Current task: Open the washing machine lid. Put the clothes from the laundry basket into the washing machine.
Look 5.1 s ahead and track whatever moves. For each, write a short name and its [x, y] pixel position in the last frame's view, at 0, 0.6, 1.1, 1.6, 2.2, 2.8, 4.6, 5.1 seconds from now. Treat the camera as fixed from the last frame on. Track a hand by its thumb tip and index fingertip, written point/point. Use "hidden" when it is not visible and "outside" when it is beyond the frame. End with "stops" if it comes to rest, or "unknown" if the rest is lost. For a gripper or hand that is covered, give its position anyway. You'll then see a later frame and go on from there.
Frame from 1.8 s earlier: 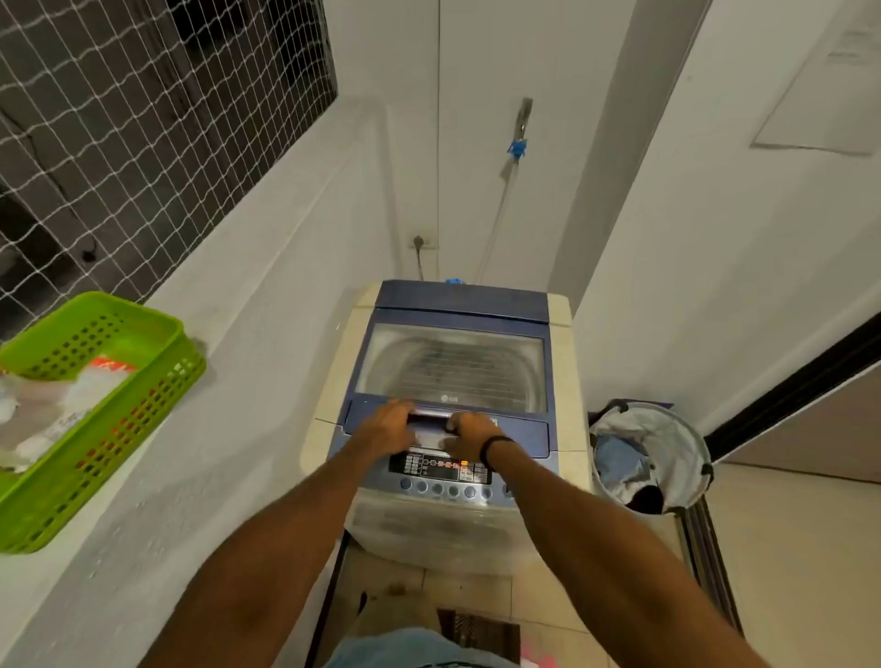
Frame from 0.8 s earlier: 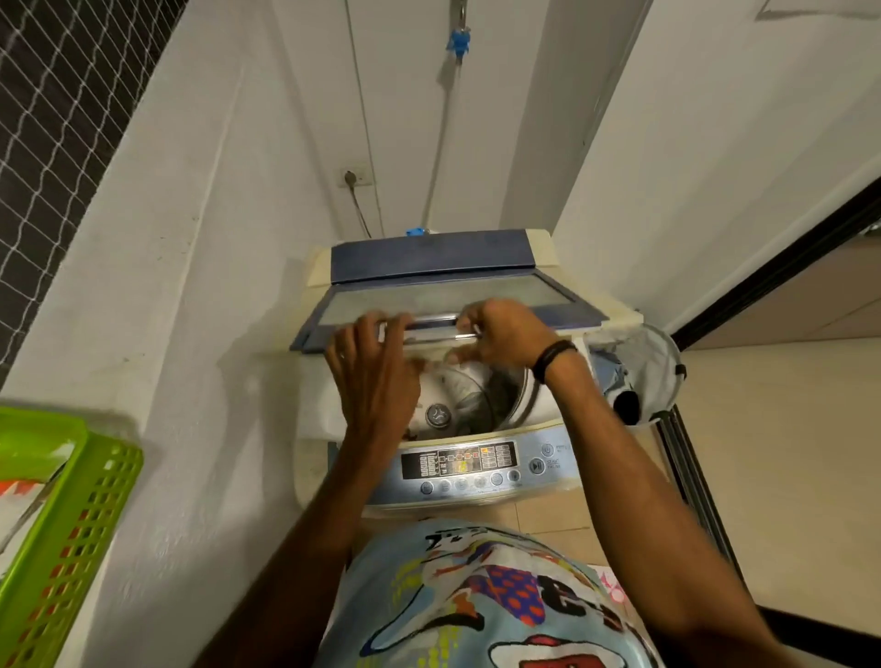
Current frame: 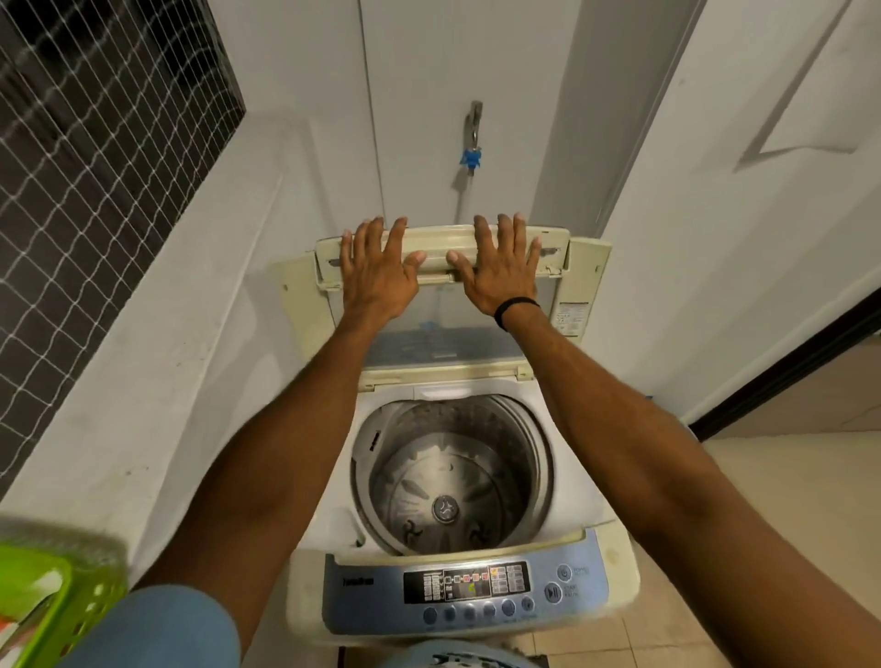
washing machine lid: [440, 300] [438, 298] [436, 309] [435, 314] [466, 305] stops
light blue garment: [619, 465] [619, 465] [619, 465] [619, 465] [619, 465] [619, 465] [709, 414] [656, 379]
left hand: [416, 255]/[398, 224] [413, 246]/[392, 215] [412, 261]/[381, 225] [461, 283]/[434, 235] [706, 467]/[696, 453] [662, 468]/[666, 466] [808, 427]/[720, 383] unknown
right hand: [457, 254]/[482, 226] [454, 246]/[483, 216] [458, 276]/[490, 231] [532, 306]/[536, 278] [748, 486]/[737, 483] [732, 483]/[719, 484] [780, 381]/[776, 388] [747, 346]/[713, 337]

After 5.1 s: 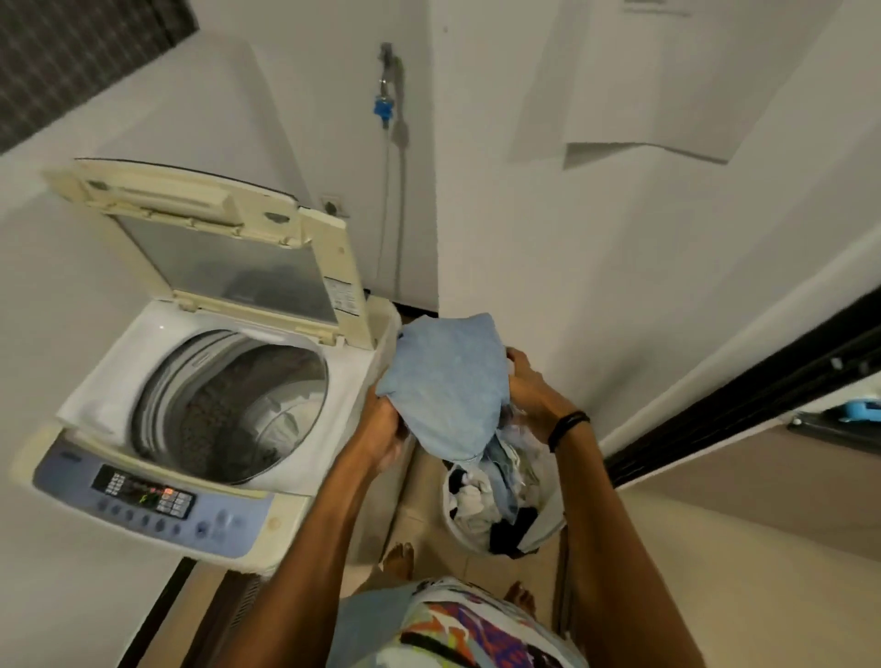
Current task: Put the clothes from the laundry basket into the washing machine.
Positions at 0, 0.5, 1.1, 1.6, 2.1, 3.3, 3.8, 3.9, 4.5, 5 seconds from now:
light blue garment: [447, 386] [295, 322] [245, 384] [279, 424] stops
cream cloth: [475, 503] [475, 503] [475, 503] [475, 503] [475, 503] [492, 473] [487, 433] [479, 423] [293, 395] [294, 425]
right hand: [452, 366]/[464, 351] [260, 312]/[225, 309] [216, 375]/[223, 369] [291, 397]/[288, 400] [434, 444]/[428, 444] [499, 476]/[503, 476] [522, 414]/[513, 407] [520, 401]/[512, 397] [251, 381]/[261, 372] [268, 404]/[266, 403]

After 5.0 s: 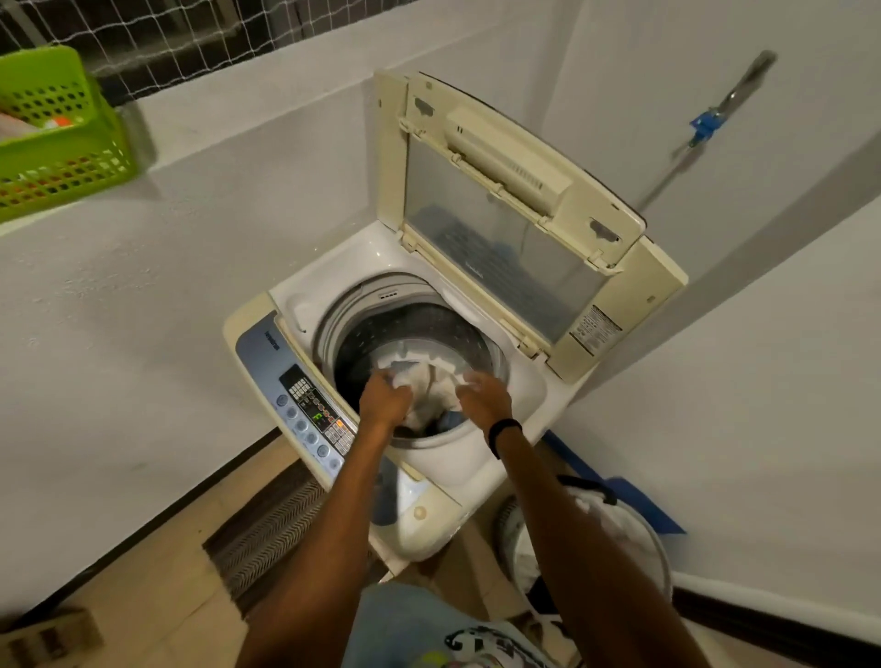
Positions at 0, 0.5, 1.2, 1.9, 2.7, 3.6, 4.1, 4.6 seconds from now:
white garment: hidden [637, 537] [564, 550] [603, 539] [663, 519] [445, 314] [403, 384] [403, 384]
left hand: [411, 394]/[400, 381] [568, 494]/[569, 484] [559, 539]/[562, 545] [624, 579]/[585, 519] [742, 504]/[756, 510] [391, 363]/[393, 339] [483, 419]/[479, 412] [597, 550]/[593, 548]
right hand: [462, 394]/[458, 391] [581, 507]/[572, 509] [576, 548]/[578, 559] [655, 566]/[651, 557] [783, 569]/[732, 558] [471, 332]/[475, 326] [519, 420]/[514, 420] [603, 572]/[602, 571]

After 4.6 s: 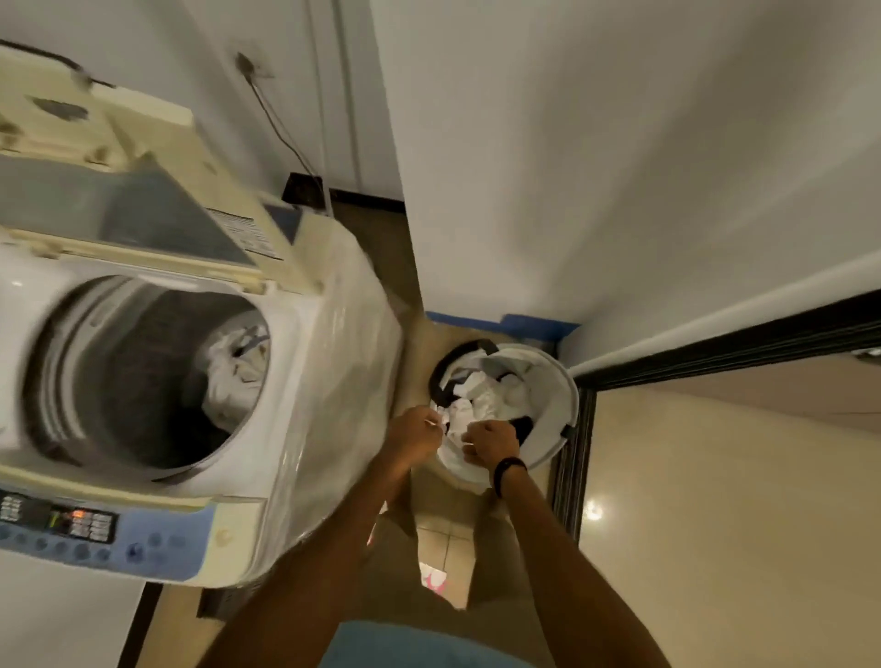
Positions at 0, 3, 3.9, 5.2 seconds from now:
left hand: [444, 428]/[446, 425] [64, 424]/[93, 425] [468, 413]/[470, 419] unknown
right hand: [472, 434]/[468, 435] [167, 369]/[156, 375] [506, 433]/[501, 439] unknown

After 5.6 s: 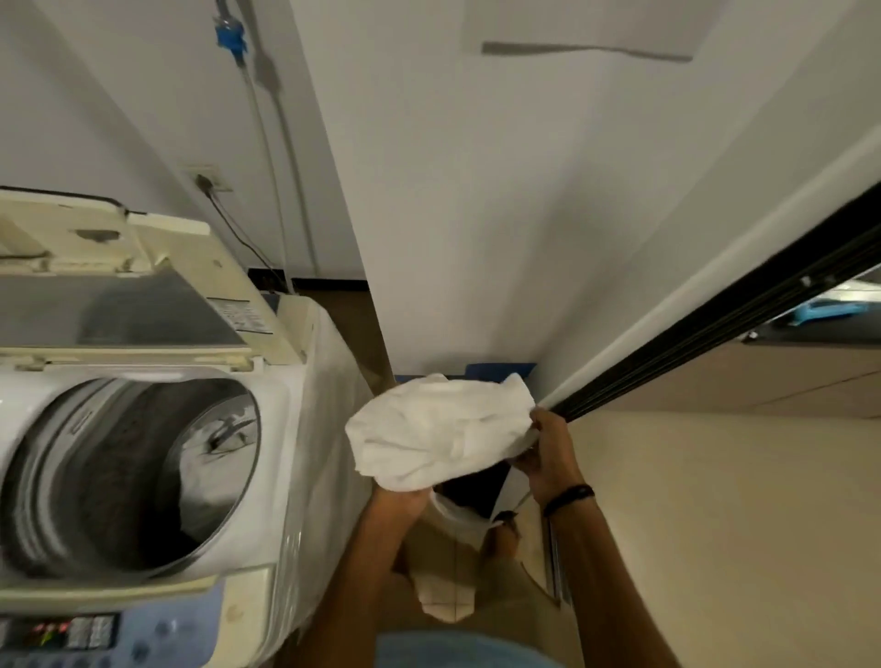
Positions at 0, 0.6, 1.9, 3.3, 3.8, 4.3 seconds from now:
white towel-like cloth: [440, 430] [244, 442] [207, 476] stops
black garment: [475, 489] [475, 489] [475, 489] [491, 475] [383, 420] [145, 298]
right hand: [513, 407]/[504, 407] [200, 416]/[202, 396] [477, 492]/[477, 492] [511, 461]/[511, 455] unknown

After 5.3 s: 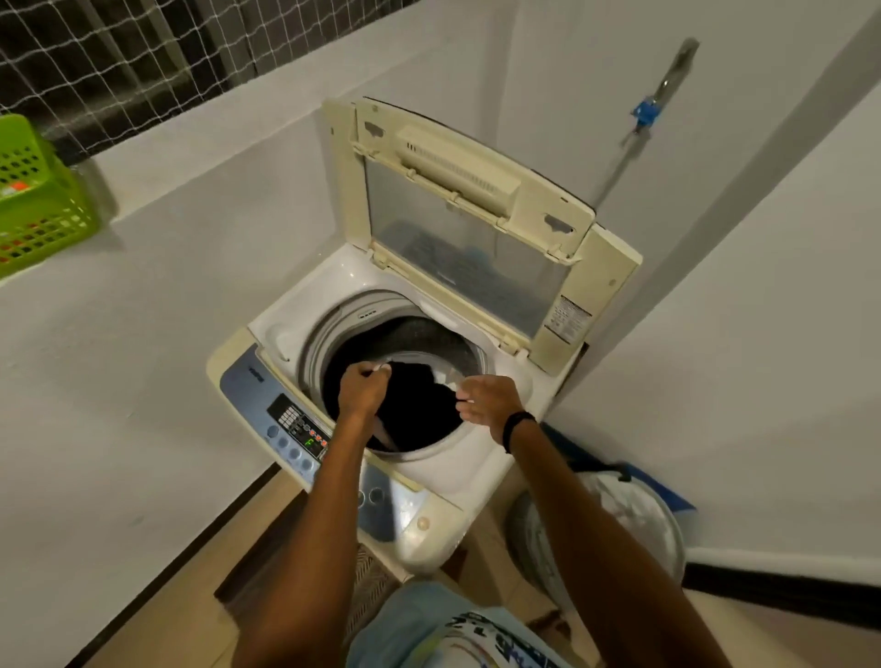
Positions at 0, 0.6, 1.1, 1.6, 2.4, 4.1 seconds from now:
blue and navy garment: [581, 517] [581, 517] [581, 517] [579, 522] [665, 523] [704, 565]
left hand: [392, 366]/[386, 370] [605, 503]/[608, 502] [575, 534]/[567, 530] [552, 537]/[542, 539] [579, 513]/[558, 542] unknown
right hand: [471, 387]/[465, 391] [604, 544]/[605, 543] [574, 560]/[580, 559] [579, 533]/[576, 543] [648, 566]/[659, 568] [700, 592]/[703, 594]

